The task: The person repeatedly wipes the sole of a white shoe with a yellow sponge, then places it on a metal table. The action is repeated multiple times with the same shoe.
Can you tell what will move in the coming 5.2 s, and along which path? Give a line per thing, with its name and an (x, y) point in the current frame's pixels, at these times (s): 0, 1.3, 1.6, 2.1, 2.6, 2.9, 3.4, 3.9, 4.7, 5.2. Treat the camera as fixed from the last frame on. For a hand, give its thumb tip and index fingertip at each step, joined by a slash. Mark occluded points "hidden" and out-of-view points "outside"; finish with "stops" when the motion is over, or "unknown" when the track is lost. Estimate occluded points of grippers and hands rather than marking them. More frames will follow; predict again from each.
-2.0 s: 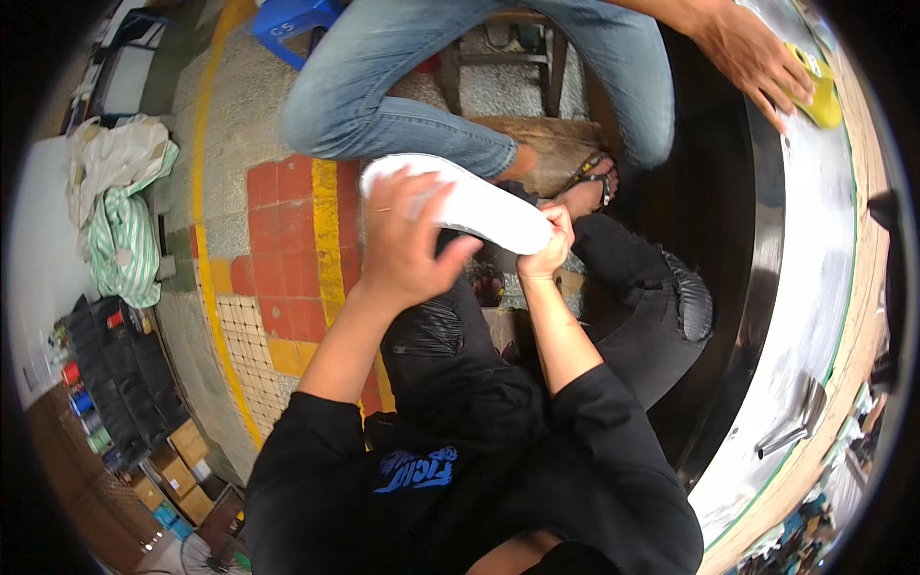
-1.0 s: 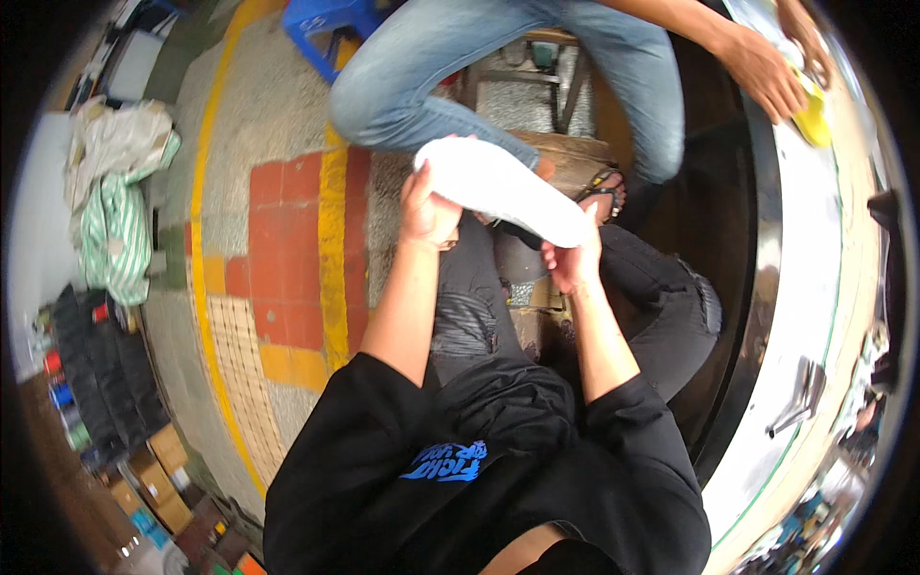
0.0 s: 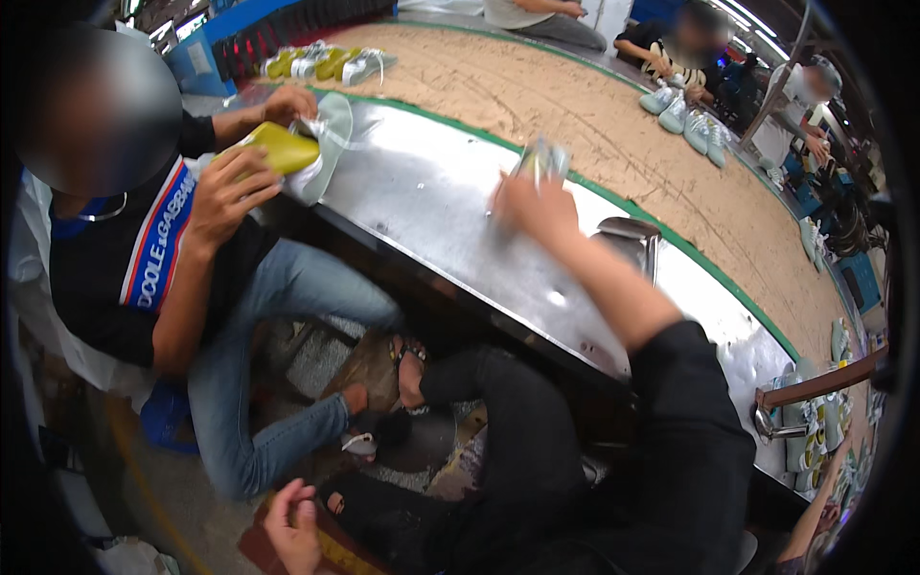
pale mint knit shoe on yellow last: (535, 180) (567, 98) stops
pale mint knit shoe on yellow last: (322, 147) (322, 147) (322, 147) (322, 147) (329, 406) (306, 431) (329, 432) (311, 404) (323, 398) (330, 407)
metal shoehorn with tube handle: (632, 244) (506, 376) (433, 474) (438, 456) (431, 453) (431, 452) (413, 447) (405, 432) (334, 445) (456, 389)
left hand: (305, 501)/(295, 483) (360, 484)/(335, 473) (362, 479)/(340, 473) (365, 472)/(316, 466) (387, 442)/(358, 427) (351, 451)/(322, 441) (368, 451)/(352, 434) (323, 426)/(323, 423) (324, 412)/(325, 415) (377, 454)/(382, 427)
right hand: (506, 197)/(513, 197) (555, 401)/(563, 385) (437, 452)/(452, 461) (429, 442)/(449, 456) (430, 440)/(448, 456) (429, 442)/(445, 456) (414, 449)/(437, 459) (437, 427)/(438, 449) (352, 444)/(356, 450) (403, 435)/(410, 436)

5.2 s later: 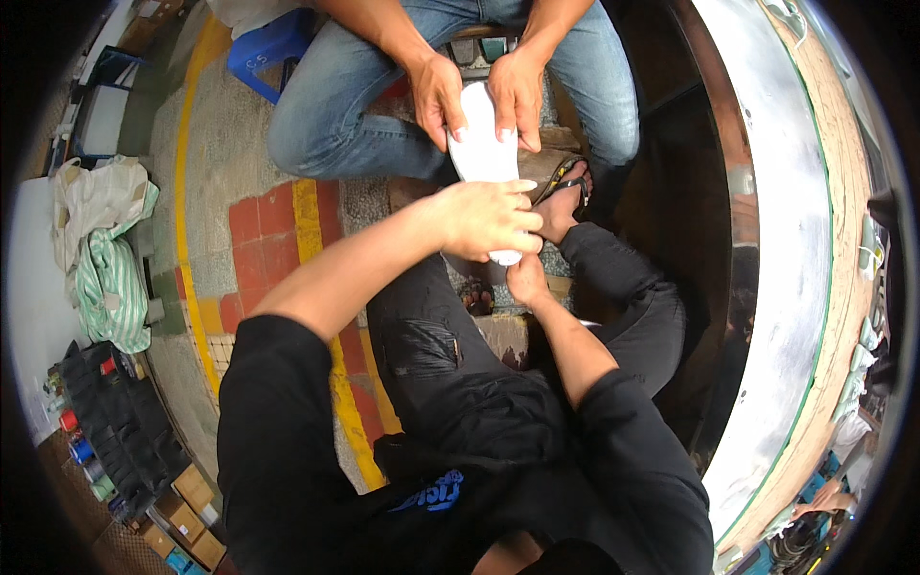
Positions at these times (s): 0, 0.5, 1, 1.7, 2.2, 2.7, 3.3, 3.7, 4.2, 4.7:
pale mint knit shoe on yellow last: (484, 165) (442, 217) (448, 210) (434, 206) (428, 216) (431, 217) (859, 423) (825, 340) hidden hidden
metal shoehorn with tube handle: (664, 313) (741, 362) (800, 373) (800, 373) (800, 373) (800, 373) (800, 373) (800, 373) (800, 373) (786, 397)
left hand: (491, 256)/(532, 243) (513, 258)/(528, 212) (483, 261)/(497, 209) (501, 259)/(524, 198) (384, 183)/(389, 162) (382, 182)/(390, 155) (614, 139)/(576, 23) (534, 275)/(551, 234) (297, 238)/(296, 226) (398, 243)/(397, 224)
right hand: (506, 249)/(506, 252) (745, 369)/(745, 356) (582, 246)/(579, 221) (538, 230)/(525, 220) (542, 216)/(523, 221) (545, 212)/(527, 211) (799, 360)/(784, 294) (754, 306)/(780, 325) (776, 253)/(786, 248) (768, 424)/(777, 410)

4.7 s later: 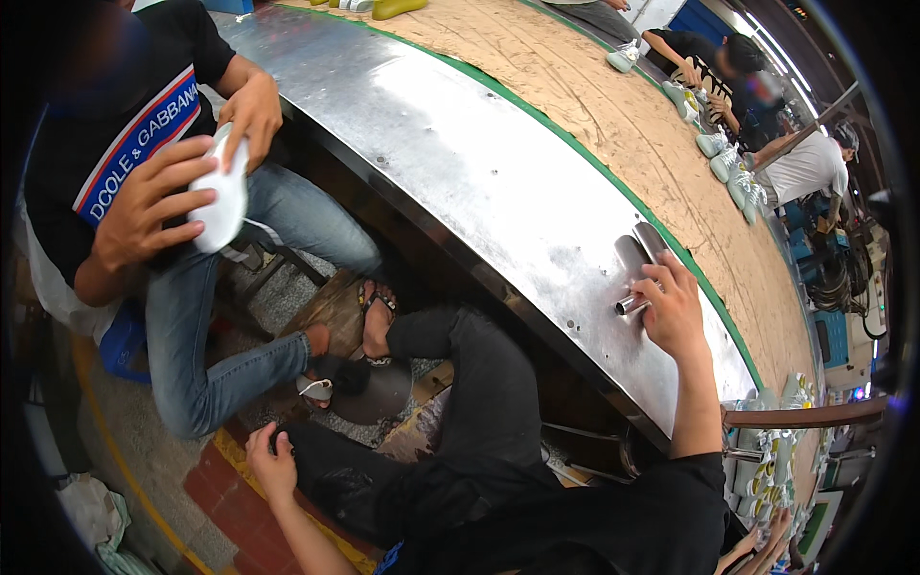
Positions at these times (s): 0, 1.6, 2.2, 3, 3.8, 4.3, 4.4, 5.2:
pale mint knit shoe on yellow last: (220, 190) (220, 190) (288, 331) (282, 352) (277, 405) (271, 409) (270, 406) (278, 407)
metal shoehorn with tube handle: (647, 266) (371, 401) (321, 393) (373, 403) (626, 220) (590, 237) stops
left hand: (282, 439)/(272, 427) (312, 386)/(297, 361) (285, 338)/(286, 330) (330, 395)/(334, 372) (344, 385)/(317, 352) (327, 409)/(302, 376) (328, 408)/(305, 377) (251, 426)/(228, 427)
right hand: (651, 300)/(643, 286) (365, 413)/(369, 405) (350, 368)/(349, 374) (357, 398)/(366, 403) (619, 240)/(646, 221) (327, 357)/(318, 355) (340, 357)/(327, 365) (345, 345)/(347, 353)

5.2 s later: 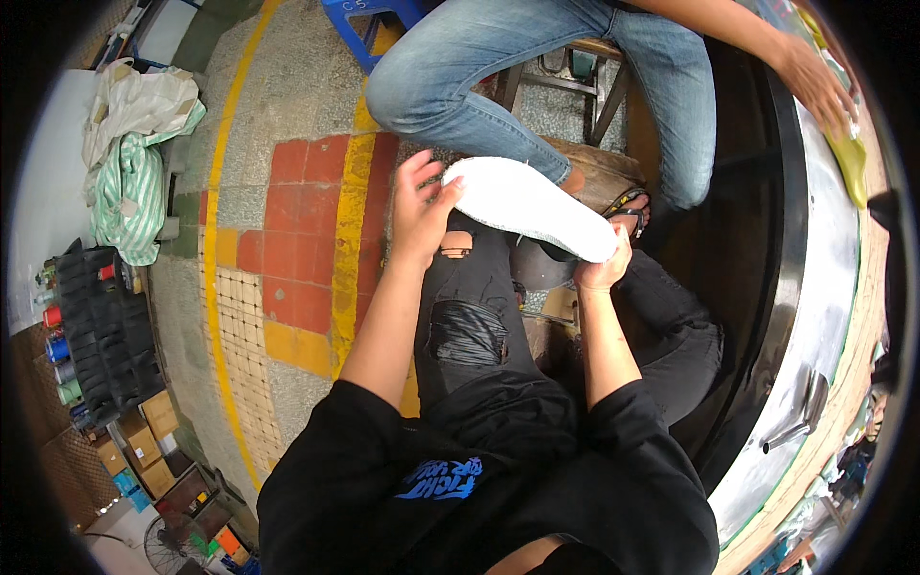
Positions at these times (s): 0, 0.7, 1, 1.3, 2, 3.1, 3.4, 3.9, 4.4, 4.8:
pale mint knit shoe on yellow last: (529, 207) (539, 196) (542, 194) (548, 201) (529, 200) (832, 418) (832, 384) hidden hidden hidden
metal shoehorn with tube handle: (804, 413) (804, 413) (804, 413) (804, 413) (804, 413) (804, 413) (804, 413) (804, 413) (799, 444) (731, 408)
left hand: (466, 184)/(434, 156) (450, 125)/(473, 129) (456, 122)/(476, 128) (544, 197)/(532, 156) (563, 247)/(585, 222) (588, 321)/(615, 276) (463, 266)/(463, 239) (461, 264)/(462, 239) (480, 259)/(484, 235) (576, 261)/(571, 234)
right hand: (612, 228)/(598, 231) (611, 232)/(581, 234) (610, 219)/(571, 233) (621, 222)/(578, 221) (592, 232)/(584, 223) (776, 391)/(809, 369) (792, 363)/(810, 356) (766, 351)/(778, 339) (791, 432)/(808, 427) (675, 466)/(697, 433)

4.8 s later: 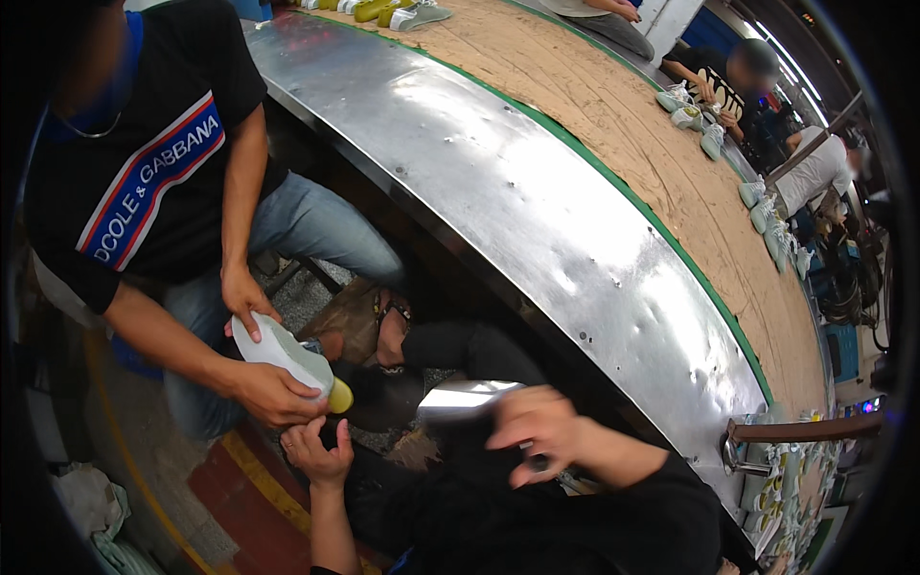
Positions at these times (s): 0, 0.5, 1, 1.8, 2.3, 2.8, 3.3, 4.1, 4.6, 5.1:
pale mint knit shoe on yellow last: (285, 359) (289, 371) (295, 360) (288, 368) (298, 378) (301, 373) (293, 415) stops
metal shoehorn with tube handle: (482, 405) (400, 458) (343, 417) (323, 419) (391, 405) (405, 356) (659, 258) (647, 275) stops
left hand: (346, 422)/(323, 417) (361, 408)/(345, 397) (302, 375)/(306, 370) (307, 382)/(306, 367) (353, 429)/(363, 396) (361, 416)/(362, 391) (357, 418)/(340, 375) (360, 419)/(351, 379) (257, 418)/(249, 407) (259, 425)/(251, 399)
right hand: (504, 470)/(495, 435) (426, 429)/(432, 446) (377, 398)/(382, 416) (340, 430)/(344, 428) (378, 403)/(391, 412) (427, 364)/(446, 357) (651, 289)/(672, 268) (367, 379)/(373, 385) (367, 366)/(371, 375) (370, 370)/(370, 378)

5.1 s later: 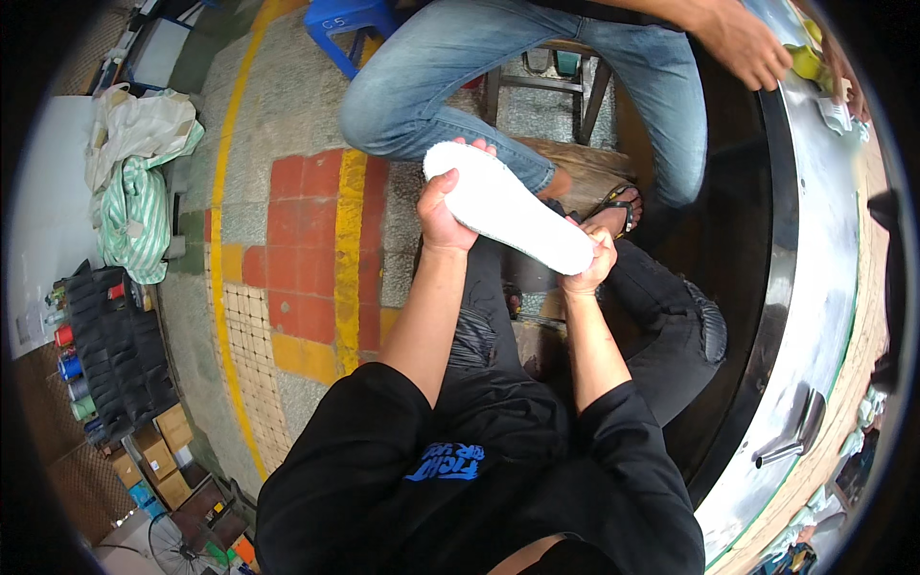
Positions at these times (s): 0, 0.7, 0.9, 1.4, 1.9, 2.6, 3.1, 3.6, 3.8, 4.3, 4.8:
pale mint knit shoe on yellow last: (507, 207) (789, 402) (824, 432) (819, 409) hidden hidden hidden hidden hidden hidden hidden
metal shoehorn with tube handle: (798, 431) (798, 431) (798, 431) (798, 431) (794, 441) (789, 454) (629, 355) (642, 312) (625, 334) (624, 336) (626, 328)
left hand: (452, 170)/(463, 140) (476, 79)/(530, 45) (804, 272)/(838, 204) (454, 259)/(461, 238) (426, 259)/(430, 241) (447, 236)/(440, 210) (450, 230)/(431, 206) (459, 223)/(438, 199) (458, 223)/(438, 199) (457, 220)/(436, 195) (459, 213)/(438, 188)
right hand: (592, 240)/(582, 244) (764, 358)/(740, 288) (814, 520)/(842, 473) (749, 398)/(777, 407) (863, 263)/(875, 263) (758, 462)/(770, 447) (622, 373)/(614, 351) (633, 335)/(641, 308) (617, 349)/(621, 318) (616, 347)/(617, 327) (620, 337)/(620, 320)

